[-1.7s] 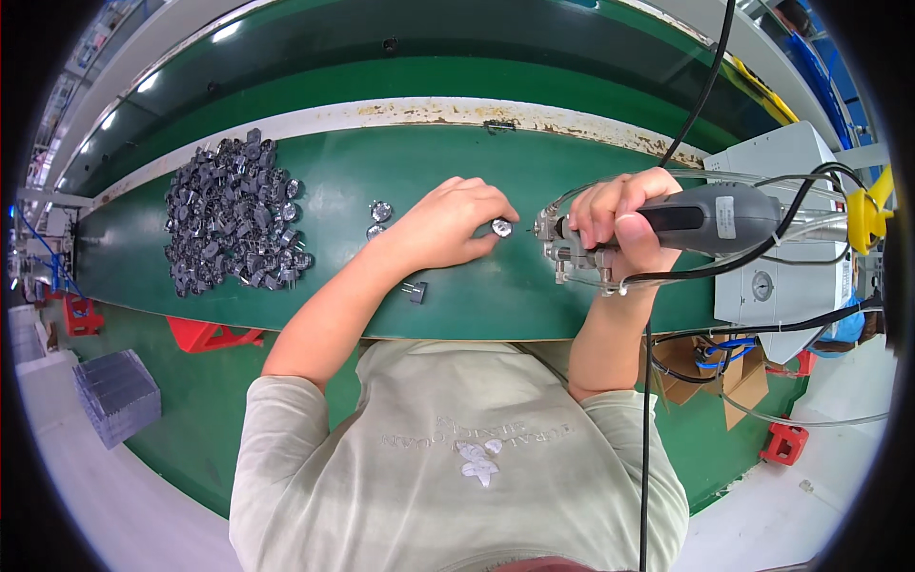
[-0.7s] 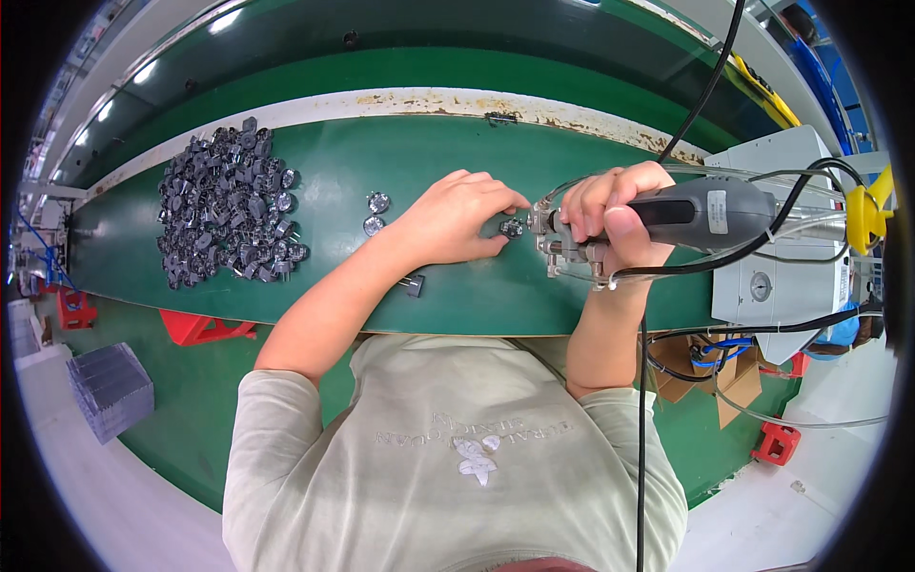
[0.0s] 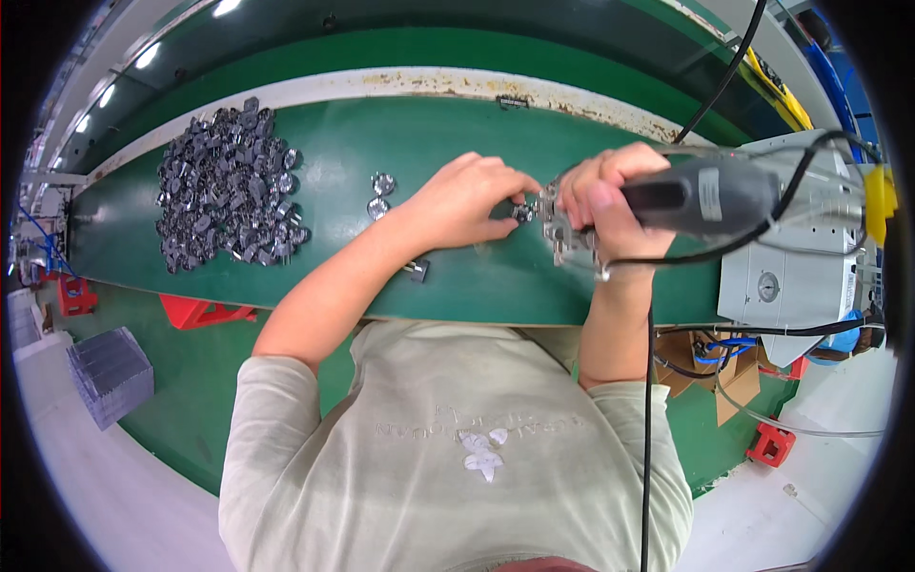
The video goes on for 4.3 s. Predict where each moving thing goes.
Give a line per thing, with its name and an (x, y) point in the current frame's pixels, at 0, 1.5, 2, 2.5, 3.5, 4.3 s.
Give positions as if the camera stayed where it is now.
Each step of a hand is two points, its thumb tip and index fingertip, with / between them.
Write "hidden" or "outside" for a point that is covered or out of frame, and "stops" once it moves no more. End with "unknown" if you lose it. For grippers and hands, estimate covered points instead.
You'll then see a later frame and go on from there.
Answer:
grey electric screwdriver: (679, 197) (663, 213) (701, 222) (689, 200) (716, 218) (704, 210)
small black plug: (523, 213) (512, 214) (518, 236) outside stops
small black plug: (383, 184) (383, 184) (383, 184) (427, 187) (515, 196) (524, 212)
left hand: (510, 221)/(532, 191) (508, 222)/(536, 191) (499, 206)/(525, 175) (408, 172)/(414, 127) (501, 216)/(513, 184) (504, 227)/(536, 185)
right hand: (575, 181)/(601, 178) (553, 204)/(581, 199) (597, 226)/(631, 193) (603, 197)/(633, 186) (622, 201)/(651, 187) (606, 201)/(637, 191)

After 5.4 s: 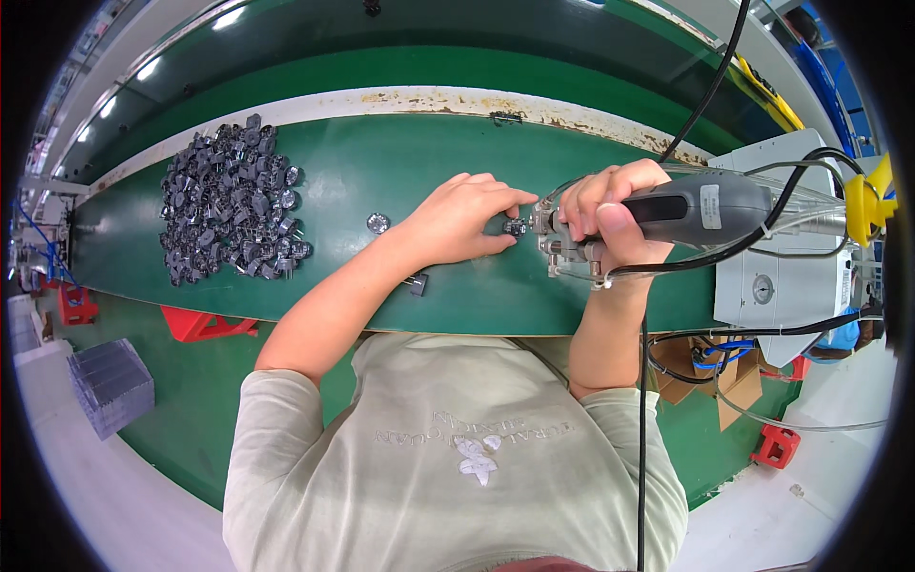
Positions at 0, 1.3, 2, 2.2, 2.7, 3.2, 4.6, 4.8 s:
grey electric screwdriver: (678, 209) (707, 241) (662, 213) (651, 225) (717, 234) (670, 210) (689, 215) (683, 206)
small black plug: (516, 227) (512, 237) (507, 230) (500, 234) (510, 214) (235, 53) stops
small black plug: (418, 264) (418, 264) (418, 264) (418, 264) (418, 264) hidden (520, 224) (520, 224)
left hand: (506, 239)/(532, 203) (504, 239)/(533, 198) (505, 236)/(533, 202) (506, 237)/(532, 205) (489, 204)/(510, 168) (423, 251)/(434, 215) (510, 241)/(532, 194) (508, 238)/(523, 198)
right hand: (584, 209)/(610, 194) (605, 246)/(635, 223) (562, 217)/(587, 207) (544, 221)/(571, 211) (628, 245)/(640, 209) (585, 211)/(617, 193) (597, 211)/(625, 193) (593, 204)/(622, 190)

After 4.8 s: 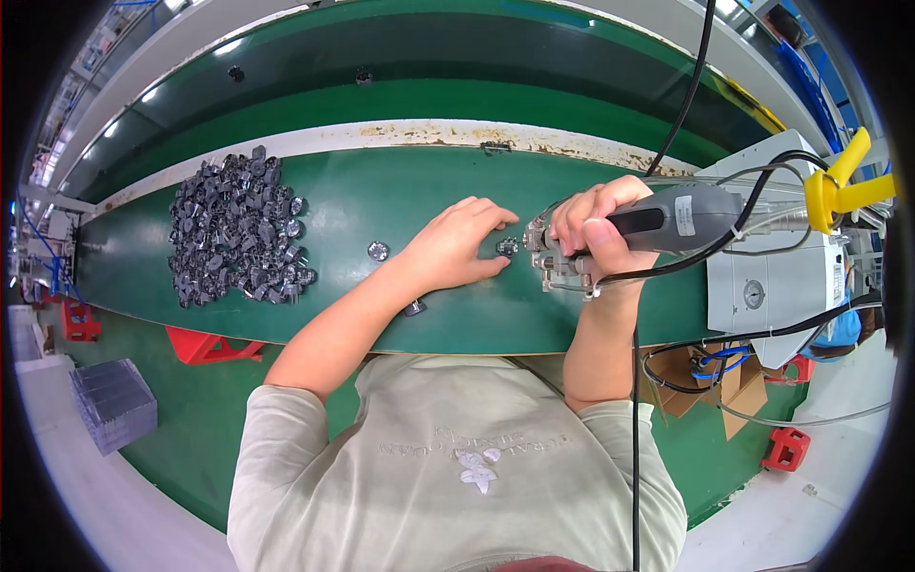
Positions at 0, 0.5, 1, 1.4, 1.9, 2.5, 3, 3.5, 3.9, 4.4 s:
grey electric screwdriver: (658, 220) (637, 211) (680, 234) (653, 220) (626, 219) (681, 257) (654, 239) (669, 227) (651, 221) (631, 215)
small black plug: (508, 247) (501, 247) (494, 252) (497, 250) (492, 250) (464, 207) (431, 67) stops
small black plug: (377, 252) (377, 252) (377, 252) (377, 252) (377, 252) (377, 253) (376, 254) (496, 244) (498, 248) (499, 250)
left hand: (501, 261)/(513, 223) (500, 261)/(505, 238) (503, 259)/(505, 235) (499, 262)/(504, 238) (501, 263)/(504, 241) (464, 211)/(465, 194) (370, 261)/(373, 225) (491, 257)/(490, 233) (495, 263)/(500, 242) (496, 263)/(502, 244)
right hand: (572, 225)/(599, 210) (548, 217)/(570, 210) (583, 239)/(614, 214) (562, 229)/(589, 218) (535, 236)/(560, 223) (597, 265)/(622, 230) (567, 246)/(603, 225) (583, 225)/(610, 217) (565, 223)/(592, 210) (540, 219)/(565, 208)

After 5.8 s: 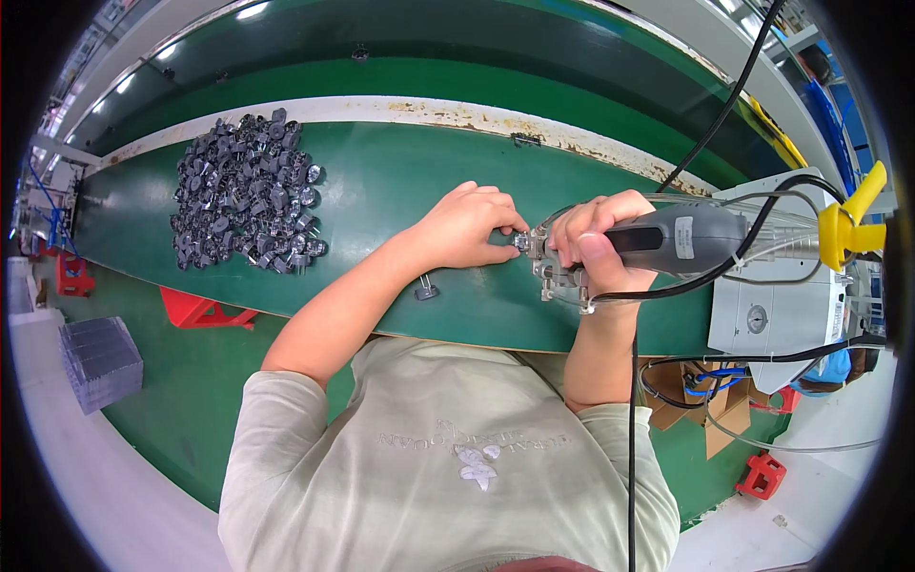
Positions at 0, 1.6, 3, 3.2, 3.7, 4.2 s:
grey electric screwdriver: (655, 240) (674, 250) (667, 248) (663, 243) (627, 228) (685, 226)
small black plug: (522, 242) (521, 239) (515, 238) (513, 238) (512, 246) (486, 115)
left hand: (511, 254)/(519, 235) (509, 256)/(519, 228) (510, 250)/(515, 234) (510, 250)/(514, 233) (512, 249)/(515, 233) (487, 130)/(475, 116)
right hand: (568, 238)/(599, 228) (582, 249)/(611, 233) (569, 250)/(601, 235) (568, 245)/(599, 231) (530, 231)/(558, 225) (633, 230)/(638, 208)

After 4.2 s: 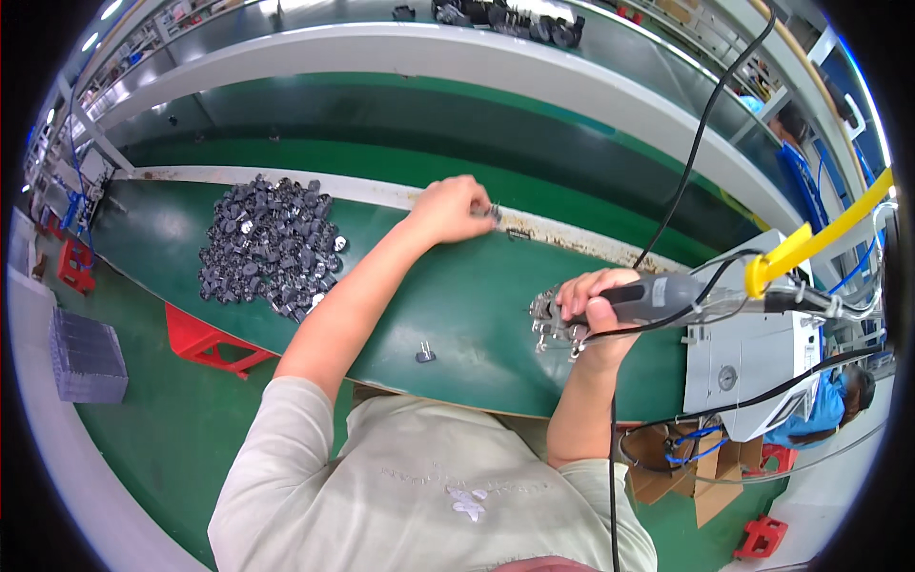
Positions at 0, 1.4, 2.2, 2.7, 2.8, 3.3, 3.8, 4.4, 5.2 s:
grey electric screwdriver: (638, 299) (662, 323) (640, 309) (630, 306) (629, 306) (631, 306) (630, 306) (617, 284) (625, 299)
small black plug: (490, 214) (392, 147) stops
small black plug: (425, 355) (522, 322) (510, 318) stops
left hand: (490, 225)/(481, 211) (515, 340)/(518, 313) (500, 331)/(507, 311) stops
right hand: (595, 303)/(602, 288) (603, 320)/(620, 311) (572, 307)/(594, 298) (558, 304)/(581, 296) (556, 305)/(580, 297) (559, 306)/(584, 296) (558, 306)/(580, 296) (547, 287)/(564, 287) (553, 303)/(573, 296)

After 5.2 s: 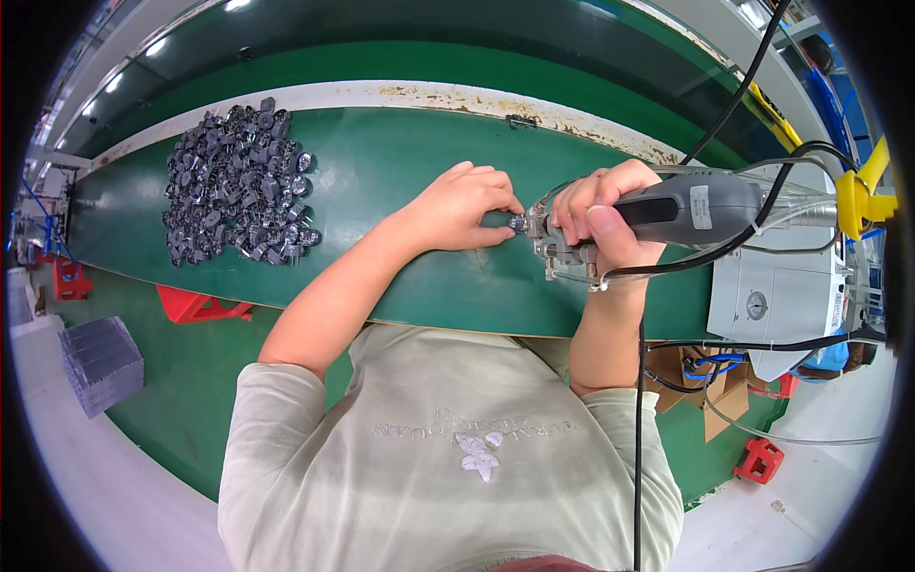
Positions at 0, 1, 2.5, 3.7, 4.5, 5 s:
grey electric screwdriver: (669, 210) (653, 215) (629, 215) (680, 242) (692, 229) (702, 251)
small black plug: (518, 223) (528, 219) hidden (533, 220) (530, 225) (527, 148)
left hand: (505, 236)/(514, 217) (510, 234)/(513, 216) (505, 235)/(508, 206) (448, 220)/(465, 183) (502, 243)/(508, 213) (512, 166)/(509, 142)
right hand: (575, 211)/(600, 201) (549, 221)/(585, 190) (544, 217)/(576, 228) (593, 225)/(629, 225) (609, 209)/(640, 208) (622, 227)/(653, 227)

